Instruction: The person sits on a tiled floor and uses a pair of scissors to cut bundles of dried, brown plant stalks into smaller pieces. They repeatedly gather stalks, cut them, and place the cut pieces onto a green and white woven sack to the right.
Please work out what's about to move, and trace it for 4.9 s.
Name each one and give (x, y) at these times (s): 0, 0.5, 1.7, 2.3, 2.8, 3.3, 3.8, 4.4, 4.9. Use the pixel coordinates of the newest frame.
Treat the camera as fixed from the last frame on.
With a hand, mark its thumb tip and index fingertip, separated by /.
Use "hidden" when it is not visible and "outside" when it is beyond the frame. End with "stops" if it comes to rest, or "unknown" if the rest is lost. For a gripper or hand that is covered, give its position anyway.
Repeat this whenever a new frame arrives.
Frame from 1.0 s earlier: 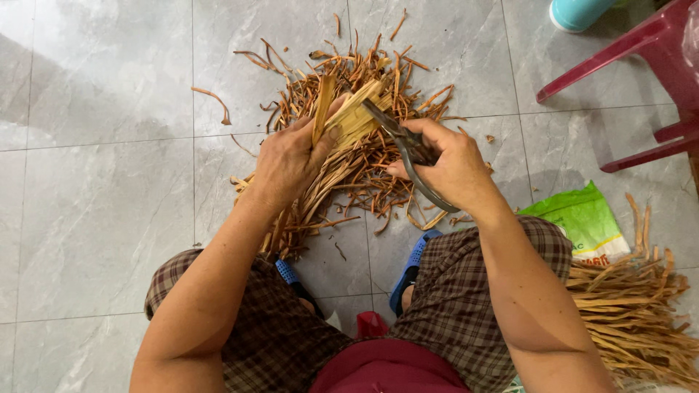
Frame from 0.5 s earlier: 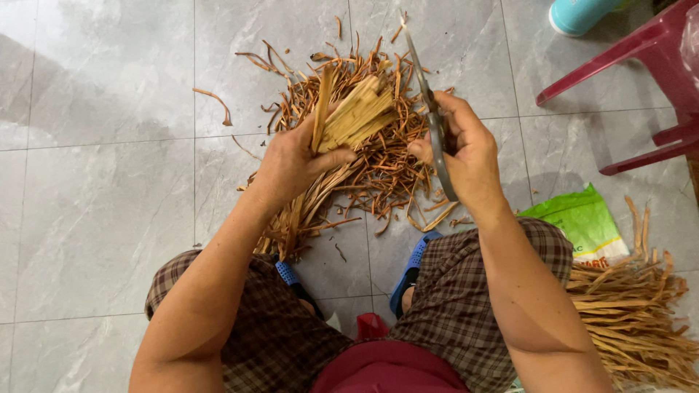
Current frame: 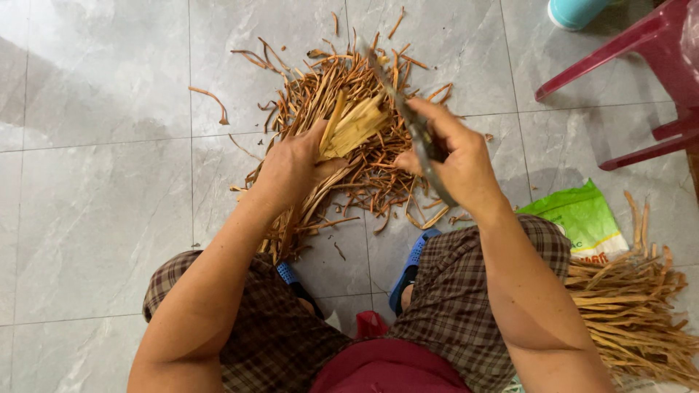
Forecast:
large metal scissors: (411, 122) (402, 141) (396, 111) (575, 78) (567, 90) (391, 169) (343, 225) (445, 134) (398, 140)
bundle of dried brown stalks: (322, 153) (320, 157) (361, 163) (417, 130) (438, 118) (271, 118) (235, 135) (226, 145) (289, 117)
left hand: (346, 164)/(330, 125) (347, 165)/(341, 149) (373, 181)/(372, 155) (359, 168)/(354, 144) (371, 126)/(421, 155) (202, 44)/(215, 40) (166, 38)/(188, 28) (176, 49)/(205, 44) (309, 113)/(327, 114)
right hand: (391, 164)/(403, 106) (394, 169)/(396, 122) (360, 167)/(397, 96) (514, 84)/(559, 49) (481, 100)/(560, 68) (356, 199)/(371, 154) (336, 258)/(340, 213) (428, 152)/(438, 114) (381, 180)/(395, 121)

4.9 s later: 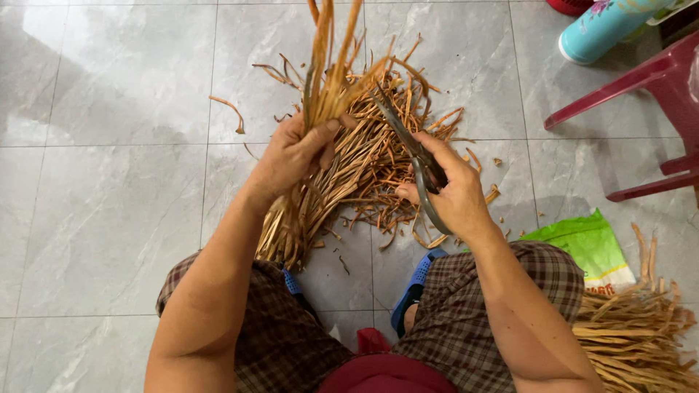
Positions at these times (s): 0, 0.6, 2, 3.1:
large metal scissors: (415, 153) (426, 154) (429, 167) (413, 179)
left hand: (333, 123)/(350, 125) (342, 124)/(348, 146) (334, 138)/(353, 130) (322, 128)/(342, 144)
right hand: (397, 190)/(414, 135) (408, 189)/(420, 139) (419, 201)/(412, 161) (407, 213)/(403, 167)

